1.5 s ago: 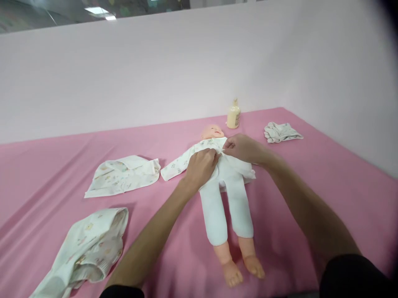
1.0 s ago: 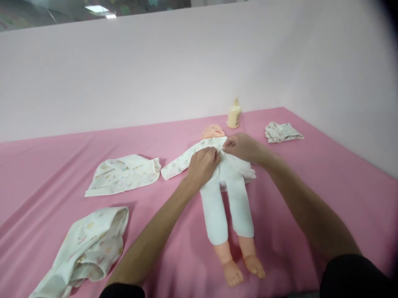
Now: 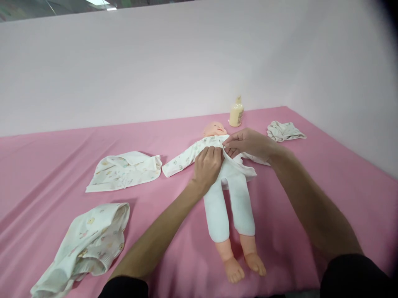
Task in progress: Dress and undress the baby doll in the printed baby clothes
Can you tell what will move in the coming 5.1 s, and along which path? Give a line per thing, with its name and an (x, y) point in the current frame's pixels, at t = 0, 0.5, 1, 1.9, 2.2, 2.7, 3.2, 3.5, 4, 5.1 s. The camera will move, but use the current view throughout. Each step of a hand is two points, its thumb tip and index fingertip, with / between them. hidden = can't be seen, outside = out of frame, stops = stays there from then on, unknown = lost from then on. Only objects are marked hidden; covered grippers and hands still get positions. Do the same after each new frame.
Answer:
white printed baby shirt: (226, 158) (226, 158) (225, 155) (221, 161) (221, 161) (221, 162) (220, 165) (220, 166) (219, 153) (219, 162)
left hand: (217, 153)/(218, 157) (217, 152)/(217, 158) (216, 150)/(216, 158) (215, 148)/(213, 157) (214, 151)/(212, 159) (215, 150)/(213, 158) (215, 158)/(211, 163) (215, 160)/(210, 164) (212, 184)/(215, 177) (194, 193)/(194, 200)
right hand: (227, 149)/(226, 153) (225, 150)/(224, 153) (221, 147)/(220, 152) (216, 151)/(217, 152) (217, 152)/(218, 155) (219, 151)/(220, 155) (221, 156)/(220, 157) (221, 157)/(218, 158) (248, 180)/(244, 169) (248, 187)/(253, 195)

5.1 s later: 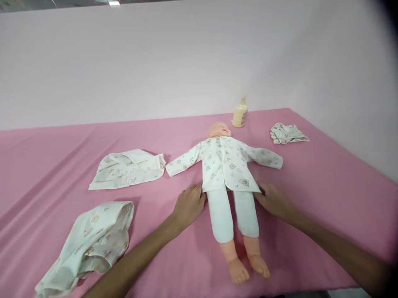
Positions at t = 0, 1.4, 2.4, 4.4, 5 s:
white printed baby pants: (93, 241) (150, 251) (196, 221) hidden hidden
left hand: (199, 193)/(199, 199) (134, 234)/(137, 235) (177, 232)/(181, 209) unknown
right hand: (253, 188)/(258, 196) (250, 212)/(252, 211) (214, 189)/(208, 182) unknown

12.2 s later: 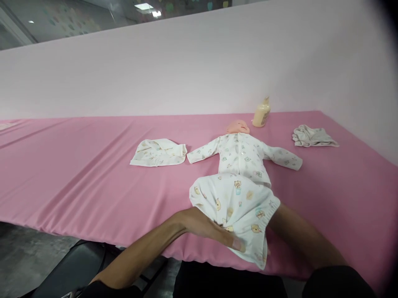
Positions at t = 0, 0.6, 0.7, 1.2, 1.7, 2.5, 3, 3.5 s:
white printed baby pants: hidden (215, 211) (196, 214) (189, 232) (217, 286) (212, 277) (208, 277) (228, 284)
baby doll: (241, 170) (241, 170) (241, 170) (241, 170) (241, 170) (241, 170) (241, 180) (241, 179)

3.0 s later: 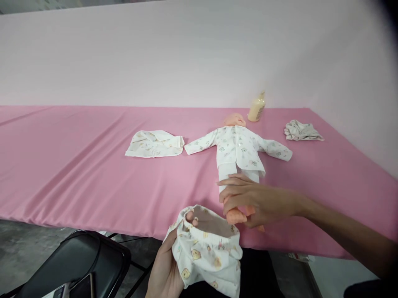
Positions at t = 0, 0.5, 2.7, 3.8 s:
white printed baby pants: (208, 252) (228, 255) hidden (226, 227)
left hand: (189, 227)/(196, 212) (208, 225)/(222, 218) unknown
right hand: (239, 216)/(240, 222) (232, 212)/(225, 218) (229, 225)/(226, 221) (233, 212)/(239, 209)

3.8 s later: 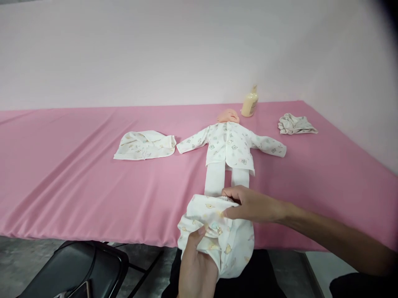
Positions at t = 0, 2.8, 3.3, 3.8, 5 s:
white printed baby pants: (218, 232) (214, 206) (212, 210) (214, 214) (223, 220)
right hand: (224, 216)/(230, 212) (221, 176)/(224, 166) (218, 193)/(216, 174) (231, 191)/(228, 172) (258, 260)/(262, 267)

